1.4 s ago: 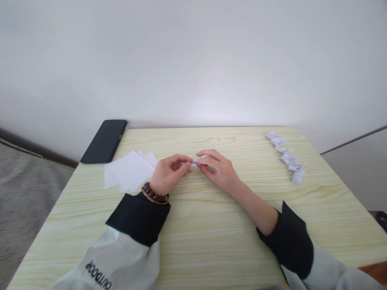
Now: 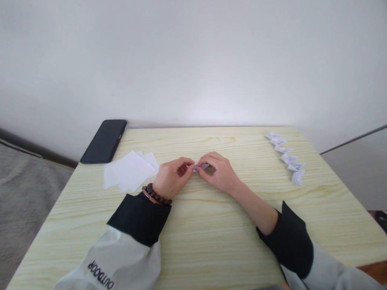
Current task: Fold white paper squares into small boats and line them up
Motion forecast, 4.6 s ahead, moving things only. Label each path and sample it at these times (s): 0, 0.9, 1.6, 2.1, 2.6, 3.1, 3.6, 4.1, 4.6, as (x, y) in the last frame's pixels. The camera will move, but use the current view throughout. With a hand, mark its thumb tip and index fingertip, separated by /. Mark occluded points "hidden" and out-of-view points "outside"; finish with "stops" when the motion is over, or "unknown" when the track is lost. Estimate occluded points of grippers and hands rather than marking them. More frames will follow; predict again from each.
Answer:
small white paper boat: (197, 168) (196, 169) (197, 168) (198, 169) (197, 170) (197, 171) (196, 163) (194, 159) (194, 160)
left hand: (193, 167)/(194, 166) (193, 172)/(195, 171) (193, 171)/(194, 171) (193, 171)/(194, 170) (193, 170)/(192, 171) (194, 171)/(193, 172) (190, 165)/(190, 164) (184, 161)/(186, 159) (185, 161)/(188, 159)
right hand: (200, 168)/(198, 169) (199, 170)/(196, 170) (199, 168)/(197, 170) (198, 171)/(197, 171) (197, 172)/(195, 171) (198, 172)/(196, 172) (199, 166)/(197, 162) (202, 160)/(200, 158) (203, 158)/(201, 159)

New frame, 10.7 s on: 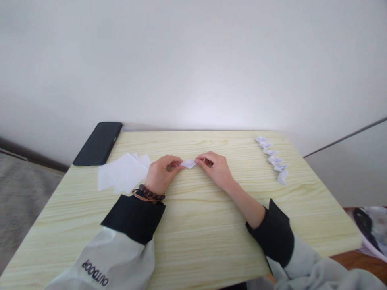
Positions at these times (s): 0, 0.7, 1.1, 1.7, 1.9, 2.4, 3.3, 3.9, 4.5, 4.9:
small white paper boat: (189, 164) (201, 156) (233, 146) (251, 137) (250, 138) stops
white paper square: (127, 172) (127, 172) (127, 172) (127, 172) (127, 172) (127, 172) (127, 172) (122, 169) (119, 158) (154, 152)
left hand: (185, 165)/(183, 163) (188, 163)/(186, 159) (194, 159)/(195, 158) (204, 164)/(206, 160) (204, 164)/(206, 160) (202, 163)/(204, 159) (165, 171)/(168, 156) (133, 169)/(129, 151) (133, 149)/(130, 144) (161, 144)/(159, 149)
right hand: (197, 161)/(196, 162) (208, 153)/(206, 155) (241, 143)/(239, 145) (260, 137)/(257, 138) (261, 137)/(258, 138) (243, 141)/(242, 140) (202, 152)/(199, 148) stops

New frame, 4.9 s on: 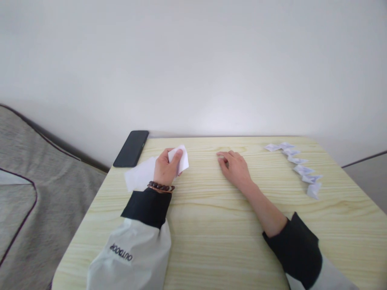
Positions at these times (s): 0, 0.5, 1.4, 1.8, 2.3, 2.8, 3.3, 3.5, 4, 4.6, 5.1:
white paper square: (180, 159) (191, 163) (197, 161) (203, 165) (210, 160) (207, 166) (210, 159) (209, 158) (210, 166) stops
left hand: (183, 149)/(180, 154) (183, 150)/(187, 154) (190, 153)/(190, 165) (199, 157)/(198, 166) (207, 165)/(204, 165) (205, 164)/(200, 162) (205, 160)/(200, 157) (203, 158)/(200, 157) (199, 155)/(198, 158) (203, 162)/(201, 160) (204, 162)/(202, 162)
right hand: (220, 159)/(217, 155) (220, 159)/(216, 157) (206, 178)/(204, 174) (210, 168)/(210, 175) (217, 160)/(217, 161) (211, 165)/(209, 166) (213, 157)/(213, 157) (213, 158)/(211, 158) (216, 161)/(209, 160) (212, 162)/(210, 161) (212, 161)/(210, 162)

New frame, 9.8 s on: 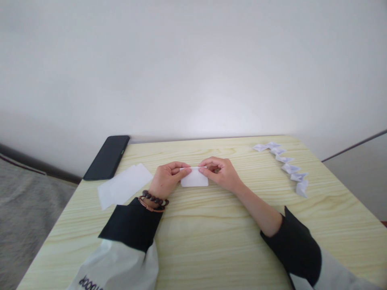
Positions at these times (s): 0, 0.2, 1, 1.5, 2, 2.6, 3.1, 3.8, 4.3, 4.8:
white paper square: (195, 177) (195, 177) (196, 181) (193, 178) (193, 177) (198, 177) (197, 181) (197, 183) (196, 185) (193, 185)
left hand: (193, 169)/(190, 169) (192, 168)/(192, 170) (196, 171)/(196, 174) (193, 169)/(192, 170) (191, 169)/(189, 170) (187, 170)/(188, 173) (192, 172)/(191, 172) (191, 186)/(195, 179) (189, 186)/(194, 179) (185, 184)/(193, 175)
right hand: (201, 171)/(199, 169) (201, 171)/(200, 170) (198, 173)/(199, 174) (201, 171)/(202, 172) (200, 170)/(200, 169) (201, 169)/(202, 172) (200, 171)/(200, 174) (200, 178)/(201, 175) (204, 179)/(196, 178) (204, 183)/(192, 181)

